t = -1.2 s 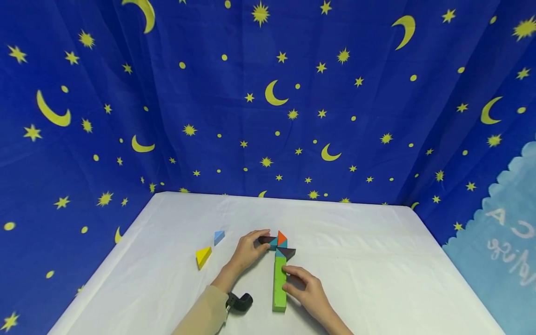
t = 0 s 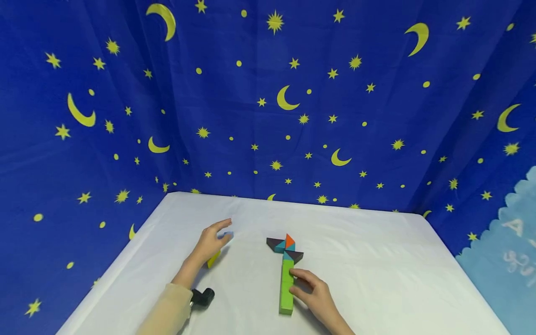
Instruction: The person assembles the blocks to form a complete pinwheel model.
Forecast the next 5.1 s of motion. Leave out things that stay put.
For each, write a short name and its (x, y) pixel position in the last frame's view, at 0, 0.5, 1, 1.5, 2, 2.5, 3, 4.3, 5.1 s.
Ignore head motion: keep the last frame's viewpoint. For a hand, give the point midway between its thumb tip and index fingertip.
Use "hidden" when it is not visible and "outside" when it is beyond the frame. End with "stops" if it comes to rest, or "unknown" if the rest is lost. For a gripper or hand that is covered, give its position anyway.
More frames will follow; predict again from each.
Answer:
light blue triangular block: (228, 236) (228, 236) (236, 232) (267, 247) (270, 257) (270, 254) (271, 254) (272, 254) (279, 252)
left hand: (229, 228) (226, 236) (234, 232) (265, 247) (269, 255) (265, 252) (270, 252) (268, 252) (275, 250)

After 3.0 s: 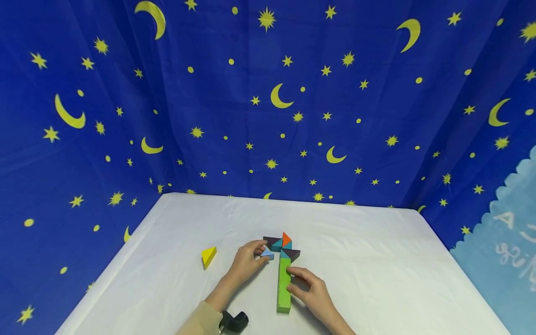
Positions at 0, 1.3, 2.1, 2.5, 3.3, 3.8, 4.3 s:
left hand: (266, 251) (265, 251) (271, 249) (271, 248) (227, 238) (198, 255) (203, 256)

